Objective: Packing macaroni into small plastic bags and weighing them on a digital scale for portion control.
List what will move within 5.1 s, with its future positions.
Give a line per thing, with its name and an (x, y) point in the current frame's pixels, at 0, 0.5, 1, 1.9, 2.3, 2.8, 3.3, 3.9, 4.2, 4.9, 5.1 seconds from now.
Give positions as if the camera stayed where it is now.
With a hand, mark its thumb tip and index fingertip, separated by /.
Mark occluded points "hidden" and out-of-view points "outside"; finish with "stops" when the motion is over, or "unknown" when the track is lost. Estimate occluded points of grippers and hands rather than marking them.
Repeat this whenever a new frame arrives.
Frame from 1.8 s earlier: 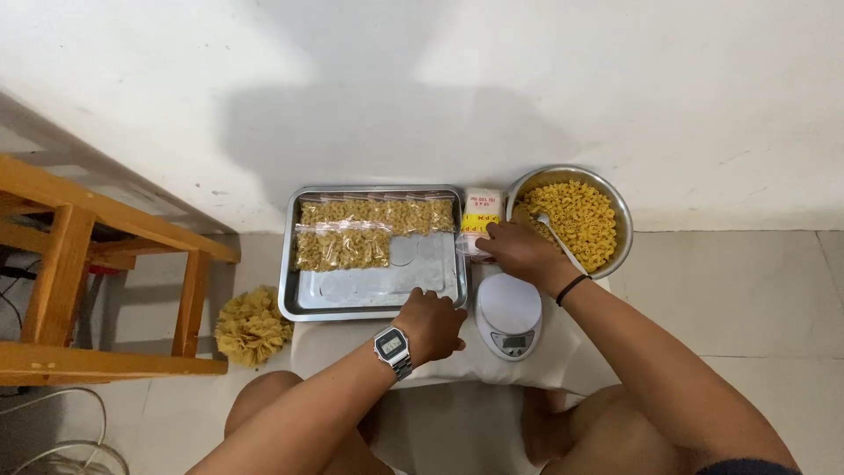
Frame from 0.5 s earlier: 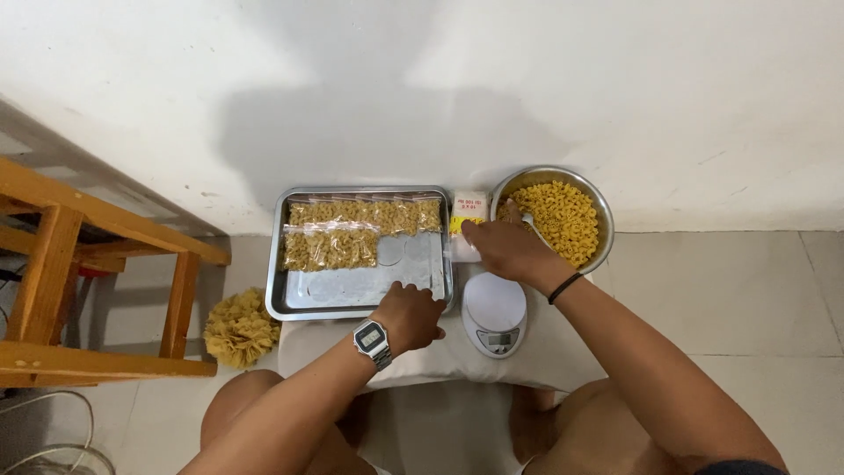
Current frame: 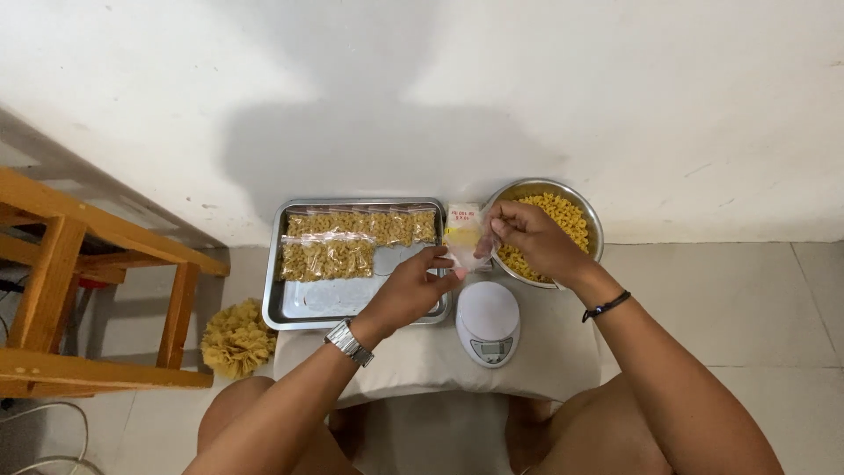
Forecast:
small clear zip bag: (470, 251) (442, 254) (457, 264) (448, 263) (461, 259) (463, 267) (457, 266) (459, 279) stops
long metal spoon: (525, 239) (525, 239) (525, 239) (525, 239) (525, 239) (525, 239) (525, 239) (542, 234) (544, 219) (545, 231) (543, 226)
left hand: (459, 276)/(445, 252) (449, 255)/(448, 260) (458, 272)/(456, 276) (447, 271)/(441, 282) (469, 283)/(463, 233) (475, 292)/(470, 241) (467, 283)/(460, 245) (468, 294)/(464, 259) stops
right hand: (491, 223)/(479, 236) (506, 211)/(500, 198) (465, 259)/(461, 275) (460, 265)/(454, 265) (460, 264)/(459, 253) (468, 277)/(460, 266) (514, 222)/(515, 224) (551, 246)/(556, 257) (569, 229)/(562, 220) (558, 234)/(550, 232) (558, 230)/(554, 223)

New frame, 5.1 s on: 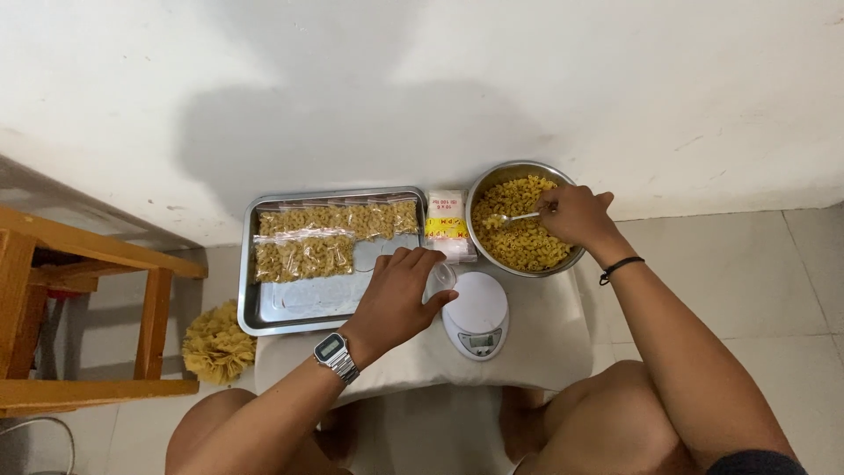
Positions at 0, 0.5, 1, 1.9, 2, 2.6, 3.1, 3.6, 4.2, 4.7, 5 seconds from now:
long metal spoon: (529, 215) (506, 224) (478, 225) (527, 223) (528, 221) (519, 221) (475, 250) (500, 208) (515, 218) (518, 224) (525, 218)
left hand: (449, 293)/(443, 259) (448, 283)/(437, 254) (449, 275)/(436, 246) (450, 285)/(442, 254) (449, 286)/(441, 255) (446, 288)/(440, 256) (458, 280)/(448, 256) (450, 280)/(438, 246) (450, 289)/(445, 252) stops
right hand: (545, 214)/(540, 206) (521, 216)/(517, 226) (507, 222)/(499, 226) (538, 222)/(530, 218) (542, 220)/(533, 217) (537, 216)/(529, 201) (495, 242)/(487, 244) (525, 205)/(520, 195) (543, 226)/(525, 207) (546, 218)/(529, 219) (551, 214)/(538, 213)

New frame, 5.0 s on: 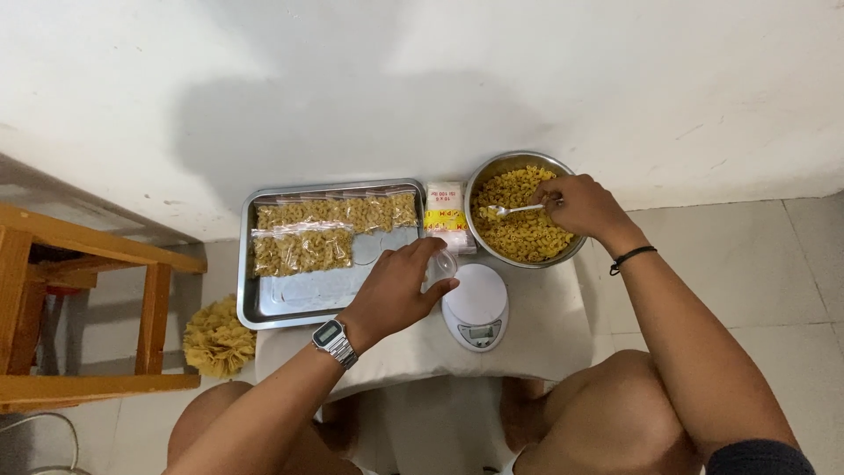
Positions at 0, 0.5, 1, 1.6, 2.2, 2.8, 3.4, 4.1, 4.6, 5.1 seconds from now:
small clear zip bag: (442, 268) (443, 269) (446, 268) (440, 266) (444, 268) (444, 268) (434, 259) stops
long metal spoon: (525, 208) (514, 222) (476, 241) (531, 203) (531, 219) (518, 218) (475, 243) (490, 201) (535, 188) (512, 195)
left hand: (448, 280)/(443, 244) (448, 282)/(443, 247) (462, 282)/(450, 254) (454, 278)/(442, 251) (455, 282)/(444, 253) (454, 282)/(444, 252) (452, 263)/(444, 241) (437, 260)/(439, 256) (442, 252)/(439, 255) (447, 260)/(439, 253)
right hand: (551, 205)/(538, 205) (538, 215)/(523, 202) (505, 234)/(493, 234) (564, 204)/(546, 192) (554, 215)/(540, 215) (546, 214)/(533, 196) (497, 235)/(499, 242) (520, 203)/(512, 193) (570, 217)/(550, 194) (514, 195)/(508, 187)

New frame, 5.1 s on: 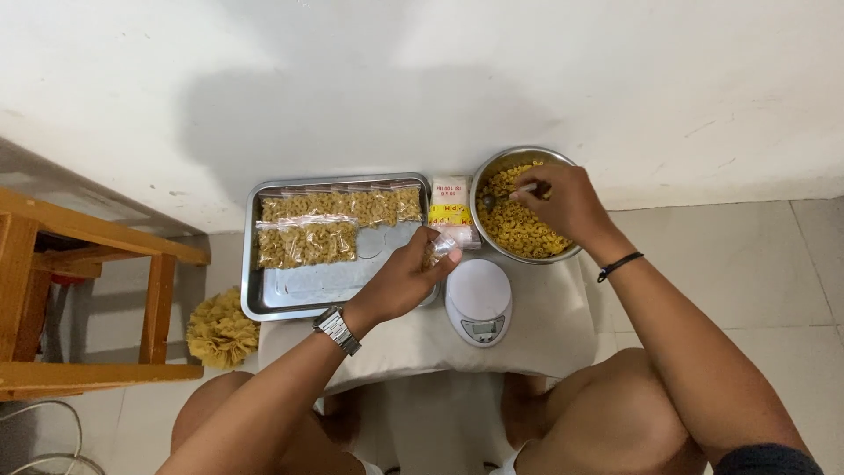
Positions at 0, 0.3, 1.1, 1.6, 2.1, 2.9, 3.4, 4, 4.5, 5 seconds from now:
long metal spoon: (518, 191) (514, 182) (525, 186) (540, 178) (538, 180) (538, 186) (547, 180) (522, 191) (490, 205) (497, 204)
left hand: (453, 255)/(444, 248) (459, 257)/(446, 251) (462, 259)/(448, 254) (461, 262)/(448, 255) (462, 264)/(448, 256) (461, 268)/(450, 257) (464, 268)/(452, 259) (466, 268)/(451, 256) (457, 253)/(452, 244) (451, 243)/(455, 235)
right hand: (520, 192)/(515, 183) (512, 181)/(506, 178) (527, 187)/(535, 196) (536, 173)/(541, 196) (542, 159)/(534, 177) (558, 156)/(541, 174) (577, 145)/(559, 166) (553, 145)/(533, 169) (513, 177)/(502, 195) (522, 186)/(503, 198)

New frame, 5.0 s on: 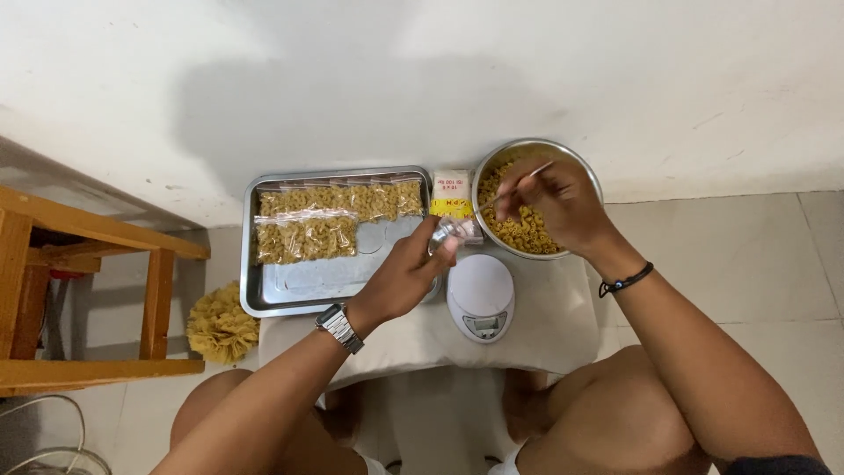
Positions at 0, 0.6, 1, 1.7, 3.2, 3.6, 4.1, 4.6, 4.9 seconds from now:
long metal spoon: (498, 199) (534, 189) (534, 189) (538, 176) (536, 186) (542, 181) (530, 180) (500, 191) (534, 165)
left hand: (452, 239)/(455, 230) (467, 256)/(454, 247) (466, 261)/(455, 247) (465, 261)/(454, 250) (467, 257)/(454, 253) (465, 260)/(455, 253) (466, 259)/(454, 254) (458, 251)/(452, 249) (461, 252)/(452, 250)
right hand: (525, 180)/(504, 193) (556, 152)/(545, 169) (561, 155)/(543, 175) (571, 132)/(554, 153) (561, 153)/(547, 171) (573, 147)/(556, 164) (560, 137)/(542, 157) (532, 149)/(516, 172) (560, 140)/(547, 153)

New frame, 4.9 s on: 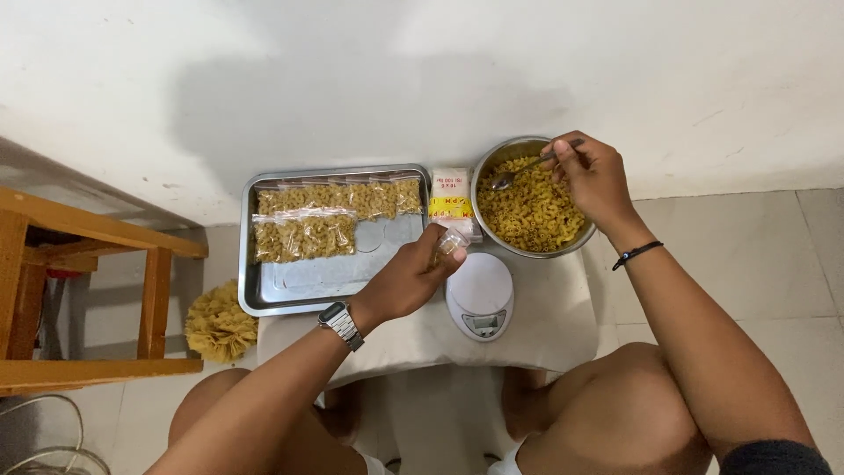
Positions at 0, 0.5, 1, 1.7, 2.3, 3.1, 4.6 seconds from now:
long metal spoon: (533, 165) (533, 186) (541, 181) (527, 183) (504, 187) (506, 204) (551, 180)
left hand: (460, 252)/(451, 250) (463, 255)/(453, 253) (464, 257)/(452, 256) (463, 264)/(451, 253) (463, 257)/(450, 242) (467, 254)/(451, 226) (467, 259)/(450, 236)
right hand: (559, 139)/(545, 152) (552, 156)/(542, 176) (570, 149)/(554, 167) (556, 137)/(539, 158) (538, 153)/(522, 169) (541, 182)/(520, 196) (579, 144)/(565, 160)

